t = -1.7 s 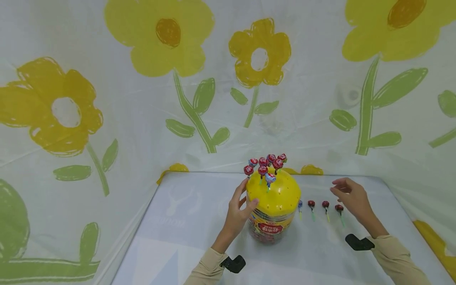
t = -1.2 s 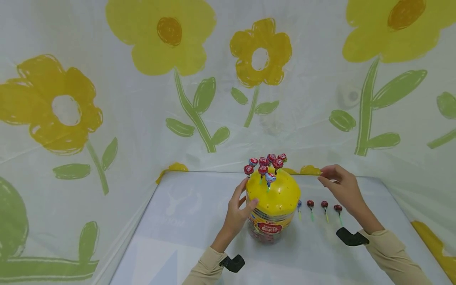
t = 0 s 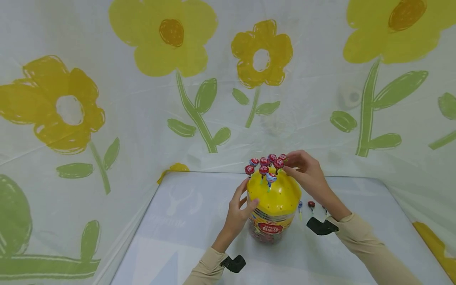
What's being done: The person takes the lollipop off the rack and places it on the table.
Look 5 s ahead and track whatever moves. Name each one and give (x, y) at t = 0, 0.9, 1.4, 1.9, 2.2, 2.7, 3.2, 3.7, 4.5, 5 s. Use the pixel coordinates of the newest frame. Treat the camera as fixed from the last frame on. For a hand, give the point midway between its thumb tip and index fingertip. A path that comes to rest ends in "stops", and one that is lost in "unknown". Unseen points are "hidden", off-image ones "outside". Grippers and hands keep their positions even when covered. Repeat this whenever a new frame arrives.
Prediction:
green and red lollipop: (283, 158) (291, 151) (304, 158) (317, 167) (325, 173) (339, 182) (349, 191) (355, 202) (355, 213) (354, 212)
right hand: (284, 163) (290, 155) (303, 161) (317, 171) (324, 176) (339, 186) (350, 194) (357, 204) (361, 217) (361, 216)

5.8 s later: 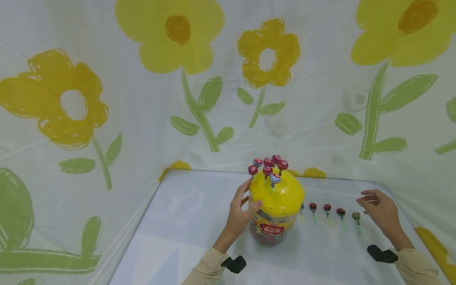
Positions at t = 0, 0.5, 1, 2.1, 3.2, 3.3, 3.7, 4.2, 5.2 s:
red lollipop with yellow stick: (283, 165) (283, 165) (283, 165) (284, 163) (332, 172) (336, 175) (351, 185) (363, 193) (375, 213)
right hand: (359, 197) (342, 183) (324, 176) (284, 165) (331, 176) (335, 178) (350, 188) (362, 196) (377, 216)

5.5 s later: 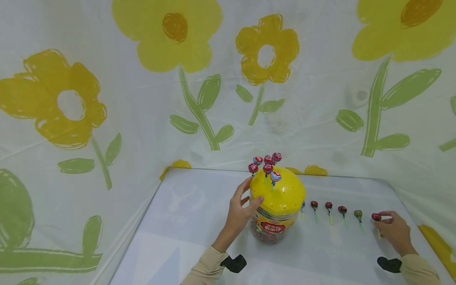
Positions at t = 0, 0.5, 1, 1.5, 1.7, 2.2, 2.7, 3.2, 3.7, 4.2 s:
right hand: (379, 220) (378, 221) (383, 220) (377, 204) (370, 196) (355, 187) (340, 184) (317, 185) (286, 182) (275, 180)

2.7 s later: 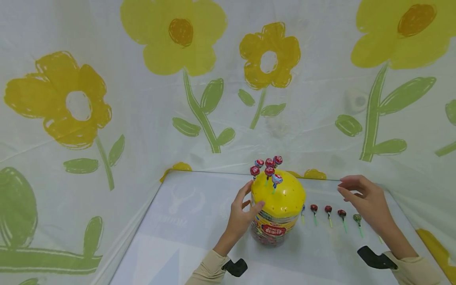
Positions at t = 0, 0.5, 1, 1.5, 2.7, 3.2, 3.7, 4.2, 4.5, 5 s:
blue lollipop: (277, 180) (277, 180) (277, 180) (276, 181) (302, 176) (315, 184) (316, 192) (313, 206) (310, 214) (306, 223)
right hand: (340, 187) (318, 187) (288, 184) (277, 182) (301, 180) (314, 187) (316, 195) (311, 208) (309, 216) (305, 225)

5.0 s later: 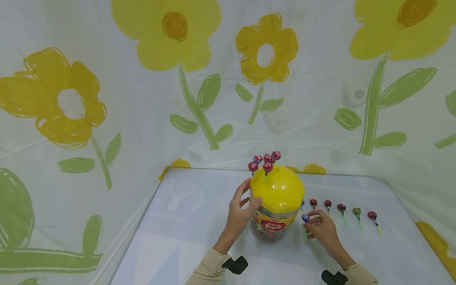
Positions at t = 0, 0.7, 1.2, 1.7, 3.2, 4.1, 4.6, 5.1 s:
purple and red lollipop: (276, 156) (276, 156) (276, 156) (276, 156) (276, 156) (290, 147) (301, 156) (313, 167)
right hand: (305, 221) (304, 226) (313, 209) (315, 189) (276, 157) (289, 150) (301, 159) (314, 171)

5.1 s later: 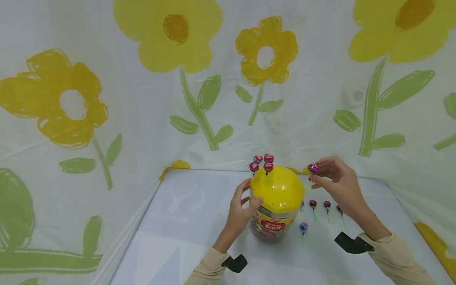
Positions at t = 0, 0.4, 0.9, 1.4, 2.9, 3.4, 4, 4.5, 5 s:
purple and red lollipop: (313, 168) (319, 180) (324, 193) (322, 210) (318, 229) stops
right hand: (313, 172) (319, 183) (323, 195) (322, 211) (322, 228) (323, 202) (315, 184) (295, 176) (275, 172)

